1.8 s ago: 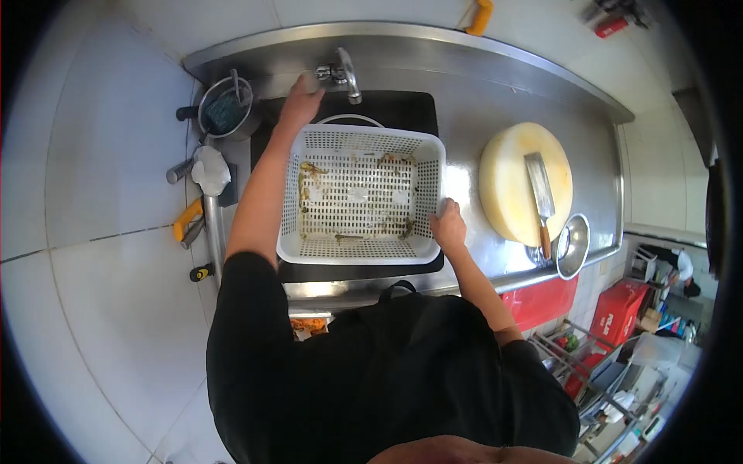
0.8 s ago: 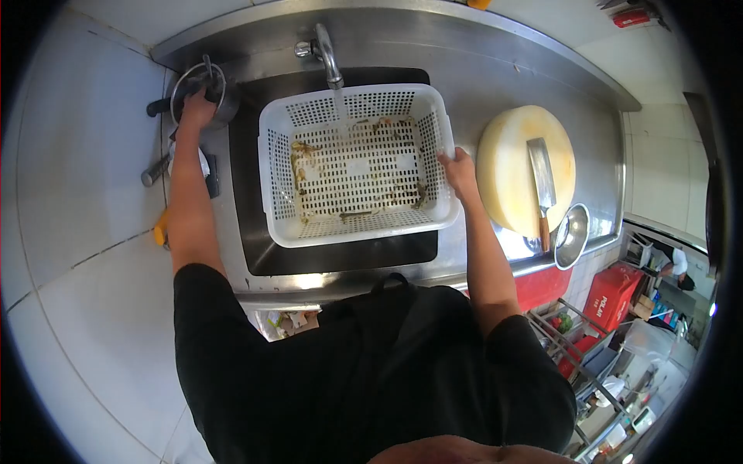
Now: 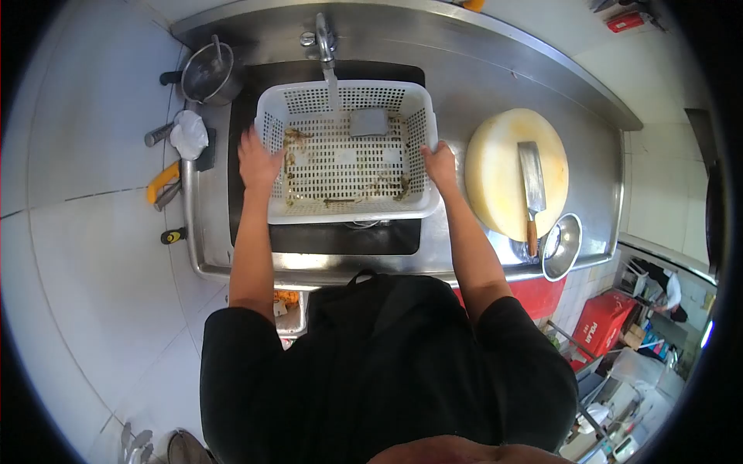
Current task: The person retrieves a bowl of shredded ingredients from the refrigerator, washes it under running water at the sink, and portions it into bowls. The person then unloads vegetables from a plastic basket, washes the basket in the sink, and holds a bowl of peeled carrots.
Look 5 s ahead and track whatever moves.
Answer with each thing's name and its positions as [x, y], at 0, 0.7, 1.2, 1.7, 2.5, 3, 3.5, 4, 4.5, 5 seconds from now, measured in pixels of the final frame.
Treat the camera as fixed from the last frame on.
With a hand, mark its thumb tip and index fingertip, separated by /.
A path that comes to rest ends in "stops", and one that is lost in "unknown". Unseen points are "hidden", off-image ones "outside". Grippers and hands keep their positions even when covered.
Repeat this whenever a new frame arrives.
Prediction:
white perforated plastic basket: [346, 153] [339, 152] [336, 157] [330, 155] [326, 161] [327, 159] [334, 161] [340, 158] [340, 162] [336, 171]
gray-green scouring sponge: [369, 122] [353, 118] [294, 164] [292, 171] [315, 191] [286, 159] [380, 174] [372, 125] [390, 124] [377, 141]
left hand: [274, 142]/[252, 126] [266, 166]/[259, 153] [264, 170]/[263, 158] [264, 166]/[261, 156] [262, 166]/[258, 158] [260, 173]/[260, 159] [261, 172]/[261, 158] [262, 173]/[260, 160] [262, 178]/[260, 168] [260, 189]/[258, 177]
right hand: [424, 147]/[435, 148] [355, 127]/[355, 117] [306, 167]/[295, 163] [301, 163]/[294, 158] [323, 193]/[318, 191] [295, 160]/[284, 154] [387, 170]/[379, 170] [378, 130]/[373, 118] [388, 131]/[391, 129] [376, 148]/[379, 146]

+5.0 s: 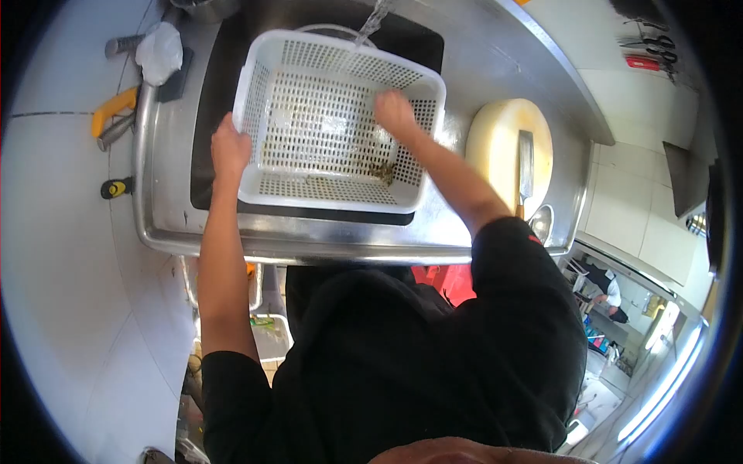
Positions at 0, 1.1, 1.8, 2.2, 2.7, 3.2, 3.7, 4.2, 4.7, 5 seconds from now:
white perforated plastic basket: [337, 123] [343, 81] [356, 81] [346, 67] [344, 64] [329, 76] [313, 80] [319, 77] [230, 236] [316, 348]
gray-green scouring sponge: [382, 100] [343, 76] [275, 124] [373, 77] [337, 114] [353, 89] [338, 64] hidden hidden hidden
left hand: [239, 132]/[238, 119] [243, 91]/[243, 78] [252, 77]/[253, 63] [241, 63]/[243, 45] [249, 82]/[248, 60] [246, 99]/[243, 79] [230, 119]/[222, 104] [229, 108]/[225, 92] [111, 339]/[89, 342] [218, 396]/[231, 403]
right hand: [379, 108]/[381, 107] [343, 87]/[346, 74] [287, 133]/[281, 125] [370, 89]/[369, 84] [345, 115]/[346, 113] [356, 91]/[359, 89] [342, 54]/[343, 47] [403, 2]/outside [431, 181]/[427, 173] [435, 248]/[430, 240]

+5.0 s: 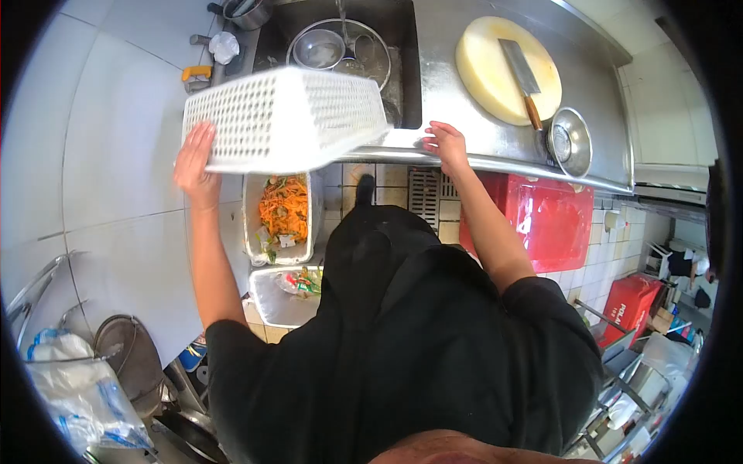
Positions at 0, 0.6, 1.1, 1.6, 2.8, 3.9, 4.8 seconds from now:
white perforated plastic basket: [282, 118] [317, 83] [299, 38] [304, 38] [325, 13] [311, 15] [317, 20]
left hand: [205, 146]/[208, 126] [231, 106]/[242, 79] [224, 31]/[227, 28] [276, 21]/[271, 12] [367, 48]/[383, 37] [356, 41]/[353, 37] [367, 9]/[360, 13]
right hand: [435, 127]/[430, 124] [481, 156]/[477, 150] [384, 71]/[394, 81] [362, 61]/[361, 59] [390, 32]/[389, 29] [378, 32]/[378, 31] [381, 38]/[381, 37]

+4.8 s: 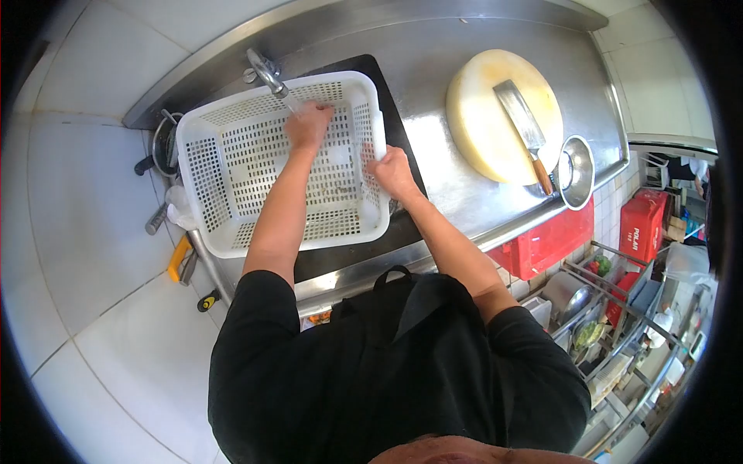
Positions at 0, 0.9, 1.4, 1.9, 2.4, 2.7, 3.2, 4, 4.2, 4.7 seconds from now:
white perforated plastic basket: [282, 162] [284, 162] [289, 163] [288, 152] [282, 129] [288, 123] [348, 137] [627, 233] [570, 224] [544, 294]
chrome faucet handle: [250, 75] [250, 75] [250, 75] [250, 75] hidden hidden hidden [264, 67] [218, 92] hidden
left hand: [331, 107]/[323, 112] [338, 100]/[332, 106] [342, 121]/[331, 103] [339, 200]/[350, 181] [373, 177]/[366, 159] [328, 194]/[328, 184] [257, 105]/[254, 97] [266, 60]/[266, 62] [264, 81]/[269, 74] [280, 109]/[285, 99]
right hand: [371, 164]/[369, 155] [373, 163]/[371, 152] [374, 157]/[375, 152] [382, 147]/[381, 141] [377, 128]/[376, 123] [379, 126]/[378, 120] [437, 169]/[435, 153] [597, 204]/[619, 199] [558, 221]/[579, 206] [555, 253]/[569, 240]

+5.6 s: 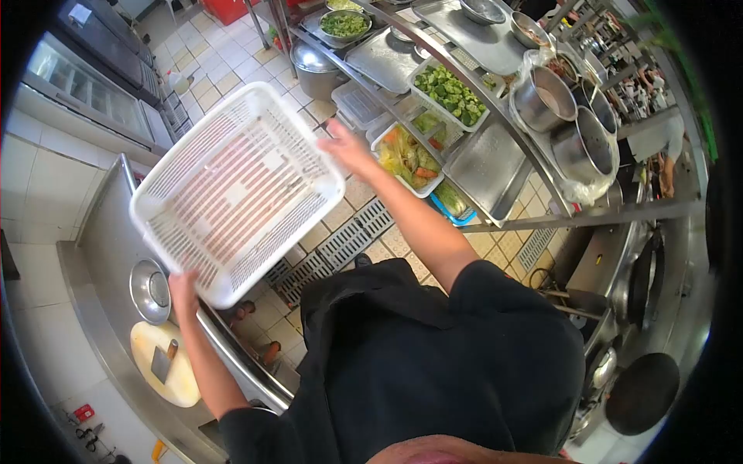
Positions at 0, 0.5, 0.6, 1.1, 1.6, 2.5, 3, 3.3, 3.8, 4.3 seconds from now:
white perforated plastic basket: [238, 193] [318, 117] [322, 110] [351, 99] [359, 99] stops
left hand: [195, 273]/[190, 257] [293, 143]/[293, 145] [301, 135]/[301, 138] [344, 115]/[343, 117] [339, 129]/[337, 132] [358, 211]/[357, 216] [309, 265]/[312, 266] [325, 271]/[321, 267] [325, 282]/[324, 280] [304, 267]/[306, 265]
right hand: [317, 142]/[324, 125] [438, 237]/[435, 241] [440, 256]/[441, 258] [428, 194]/[430, 197] [505, 231]/[501, 233] unknown

